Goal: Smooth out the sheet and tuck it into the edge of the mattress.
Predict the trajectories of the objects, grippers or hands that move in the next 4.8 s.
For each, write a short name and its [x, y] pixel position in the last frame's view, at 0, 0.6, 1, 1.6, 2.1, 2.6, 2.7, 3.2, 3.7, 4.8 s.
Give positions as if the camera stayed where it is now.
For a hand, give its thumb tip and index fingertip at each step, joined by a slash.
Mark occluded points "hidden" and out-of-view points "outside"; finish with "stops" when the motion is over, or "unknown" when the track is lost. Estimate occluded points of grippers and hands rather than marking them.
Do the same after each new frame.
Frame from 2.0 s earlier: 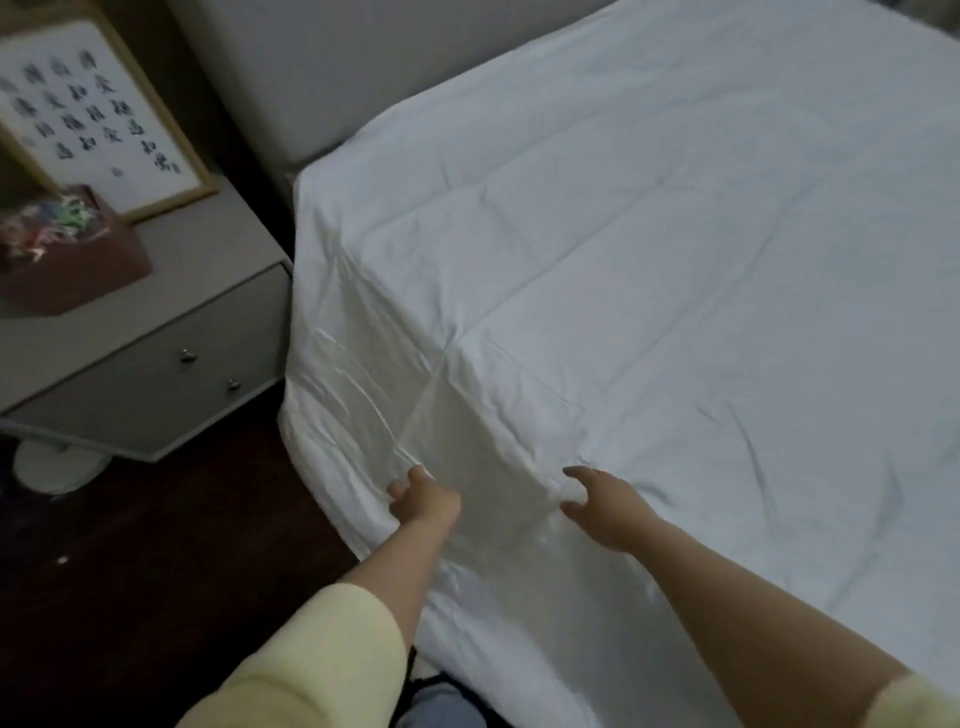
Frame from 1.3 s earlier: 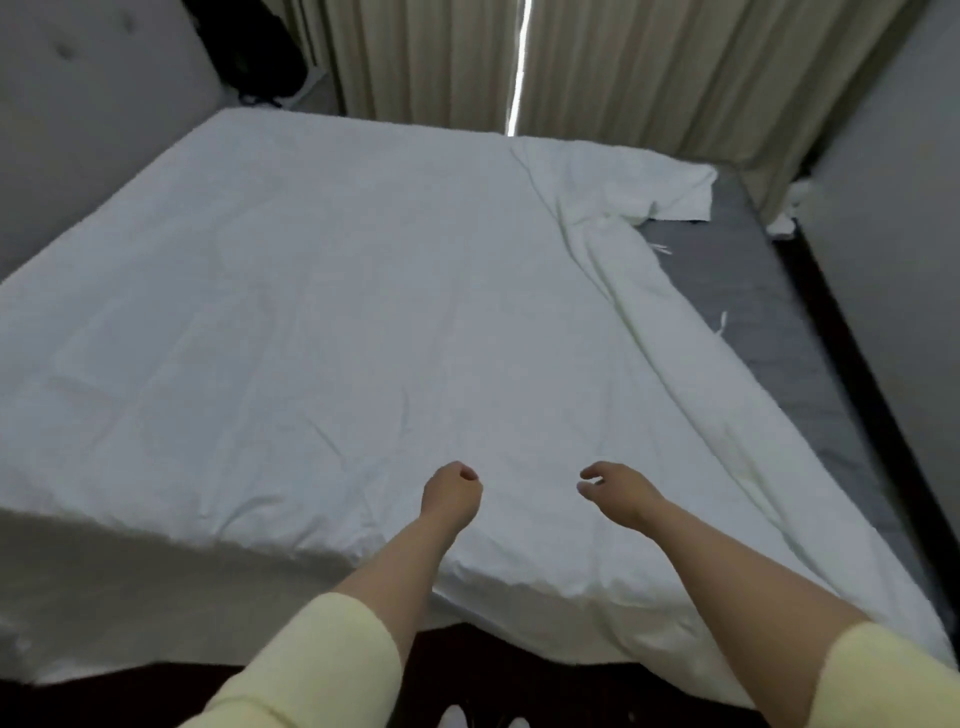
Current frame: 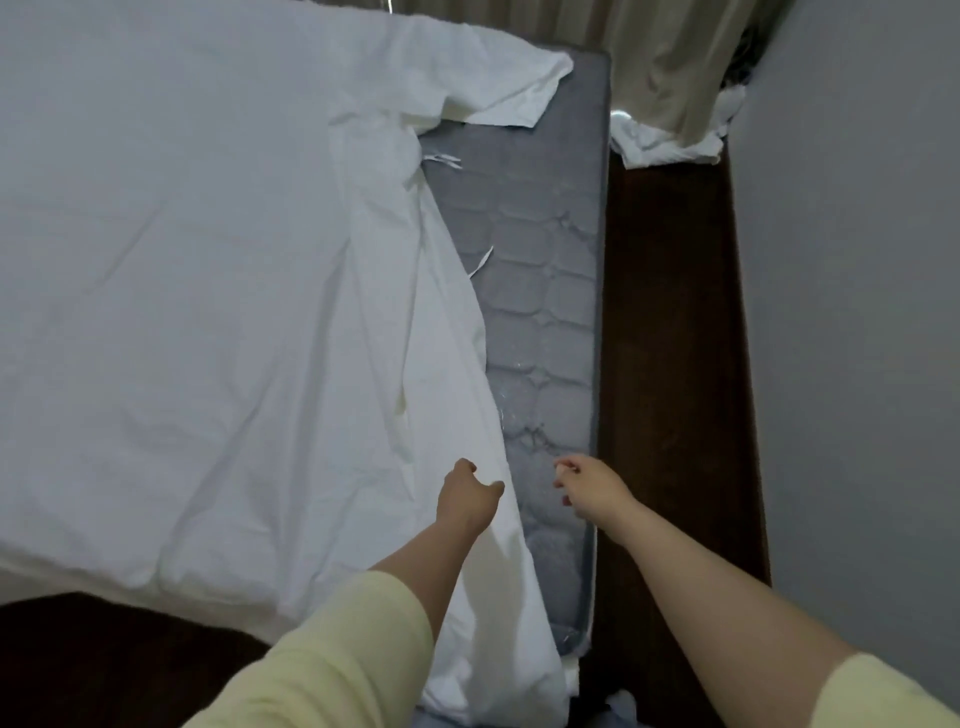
white bed sheet: [225, 300] [297, 372] [280, 375] [300, 325] [453, 274] [259, 285] [259, 285] [259, 285] [259, 285] [408, 121]
left hand: [497, 483]/[469, 468] [453, 468]/[470, 478] [480, 451]/[460, 480] [545, 607]/[546, 603] [712, 655]/[673, 611] [784, 703]/[716, 649] [742, 687]/[683, 640] [703, 287]/[687, 288] [651, 90]/[648, 100] [544, 139]/[525, 146]
right hand: [561, 465]/[553, 468] [499, 429]/[497, 429] [446, 418]/[441, 441] [578, 405]/[593, 399] [672, 485]/[630, 491] [762, 525]/[700, 494] [744, 508]/[690, 478] [762, 237]/[734, 242] [706, 51]/[691, 68] [534, 123]/[514, 125]

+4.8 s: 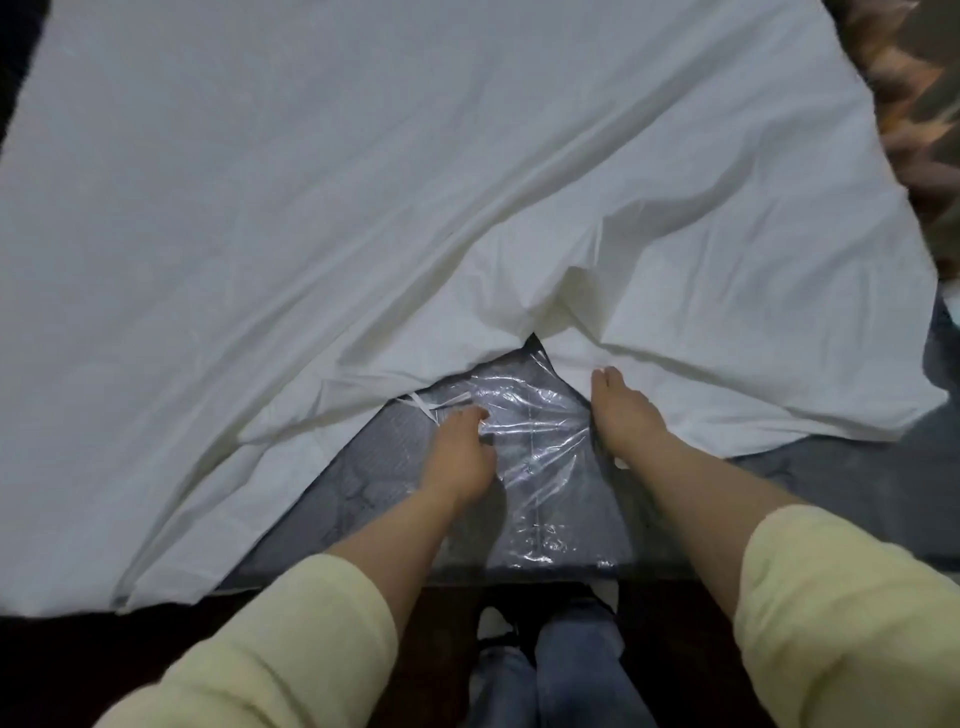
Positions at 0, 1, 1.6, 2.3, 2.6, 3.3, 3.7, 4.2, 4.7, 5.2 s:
white bed sheet: [390, 195] [607, 274] [347, 98] [347, 98] [347, 98] [347, 98] [347, 98] [347, 98] [347, 98] outside
left hand: [484, 437]/[482, 406] outside outside outside outside outside outside outside outside outside
right hand: [610, 414]/[607, 375] outside outside unknown

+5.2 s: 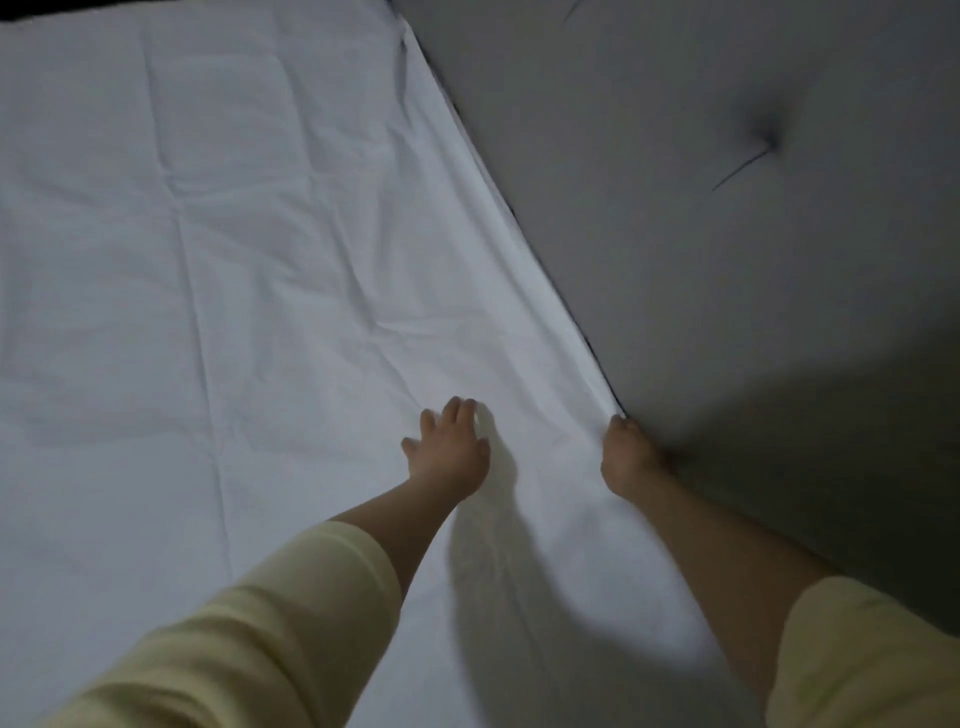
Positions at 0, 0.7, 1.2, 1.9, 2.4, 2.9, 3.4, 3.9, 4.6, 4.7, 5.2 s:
white bed sheet: [255, 330] [302, 313] [292, 300] [256, 274] [243, 249] [259, 248] [264, 246] [274, 251] [348, 361] [372, 382] [453, 467]
left hand: [480, 432]/[468, 395] [474, 352]/[453, 315] [476, 355]/[454, 317] [437, 320]/[402, 277] [440, 301]/[406, 249] [441, 302]/[406, 249] [440, 301]/[405, 248] [439, 302]/[404, 248] [621, 467]/[634, 427] [650, 496]/[651, 448] [707, 586]/[702, 526]
right hand: [616, 442]/[620, 424] [571, 404]/[594, 377] [553, 369]/[587, 348] [488, 262]/[514, 236] [483, 242]/[496, 227] [507, 235]/[507, 230] [483, 246]/[518, 224] [496, 238]/[526, 239] [646, 525]/[665, 499] [650, 520]/[672, 496] [760, 699]/[763, 653]

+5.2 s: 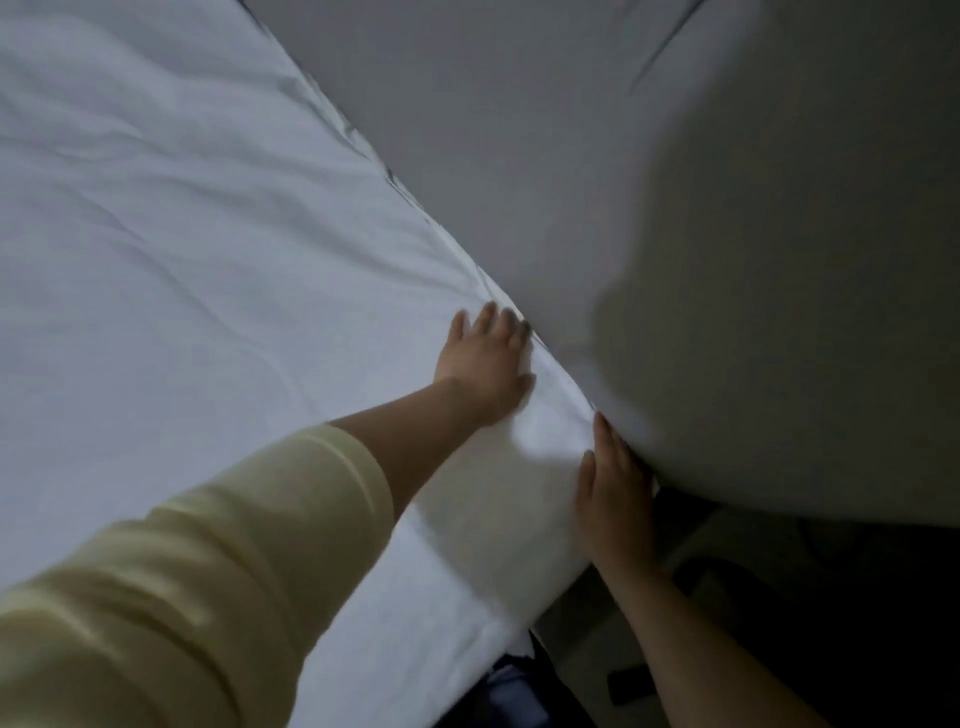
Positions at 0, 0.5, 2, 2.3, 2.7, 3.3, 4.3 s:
white bed sheet: [195, 315] [244, 402] outside outside outside outside hidden
left hand: [530, 363]/[524, 308] [612, 459]/[621, 408] unknown
right hand: [592, 448]/[598, 409] [633, 483]/[630, 485] unknown

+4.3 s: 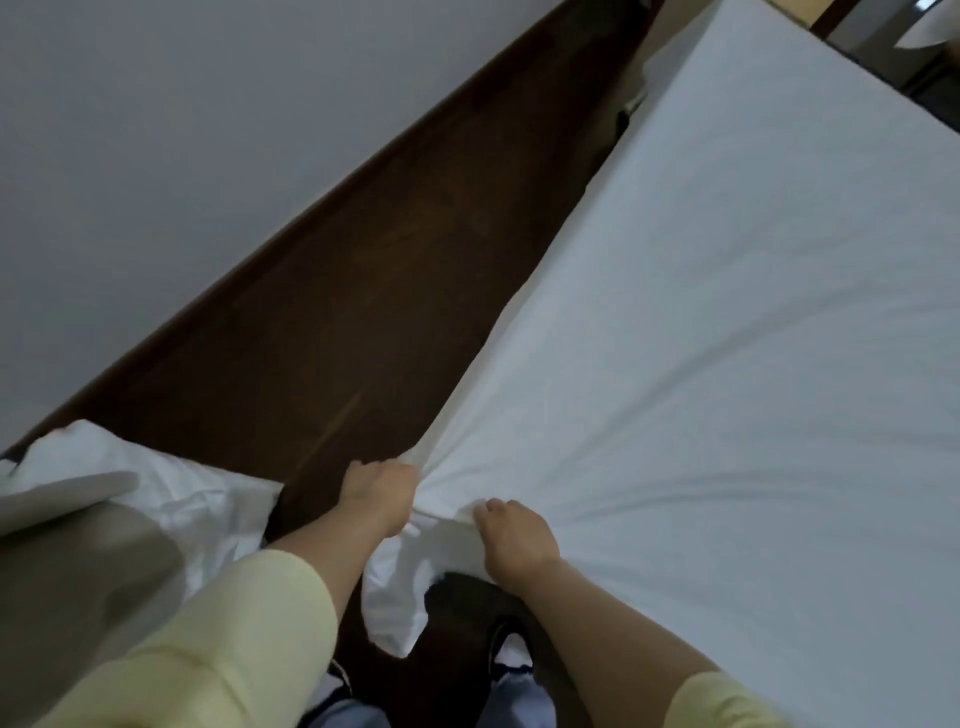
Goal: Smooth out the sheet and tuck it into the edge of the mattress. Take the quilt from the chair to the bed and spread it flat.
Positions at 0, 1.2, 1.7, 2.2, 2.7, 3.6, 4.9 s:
white bed sheet: [750, 360] [846, 302] stops
white quilt: [933, 27] [933, 27] [933, 27] [933, 27] [933, 27] [933, 27] outside
left hand: [390, 488]/[401, 484] outside outside outside outside outside outside
right hand: [502, 536]/[488, 522] outside outside outside outside outside outside

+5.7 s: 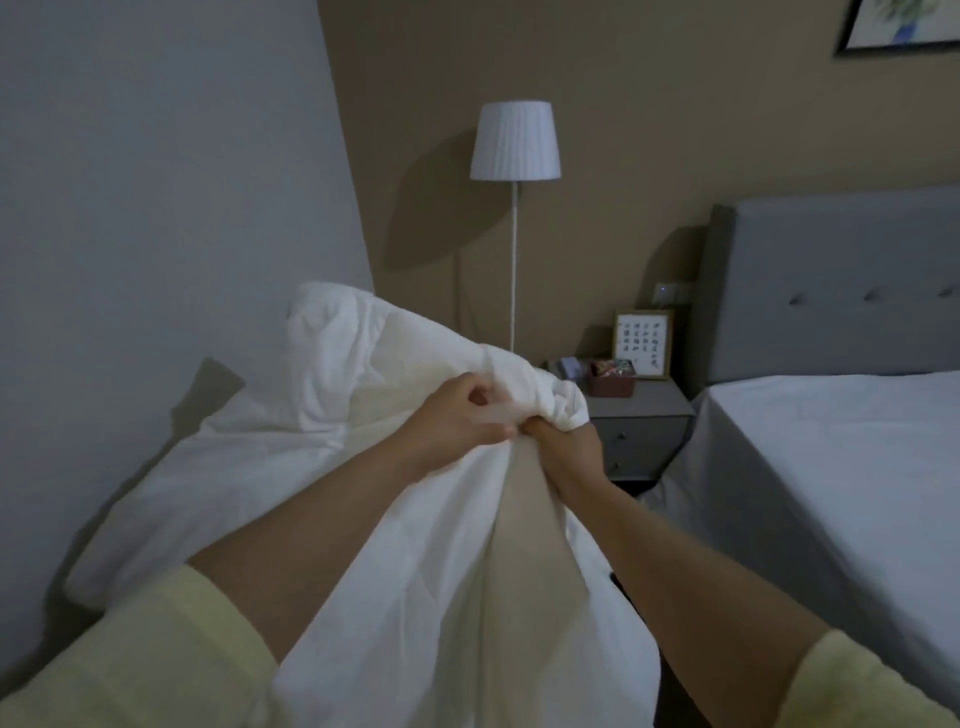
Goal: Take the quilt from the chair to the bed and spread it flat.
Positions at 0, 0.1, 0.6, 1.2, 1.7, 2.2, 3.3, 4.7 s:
white quilt: [427, 510] [445, 509] [493, 532] [446, 532] [433, 530] [508, 506] outside outside
left hand: [515, 428]/[495, 394] [517, 464]/[457, 384] [559, 573]/[447, 509] [308, 439]/[280, 425] [289, 458]/[284, 468] [567, 309]/[565, 329] unknown
right hand: [523, 422]/[531, 408] [570, 406]/[583, 385] [745, 411]/[749, 391] [539, 421]/[553, 394] [446, 456]/[459, 422] [602, 390]/[608, 380] unknown

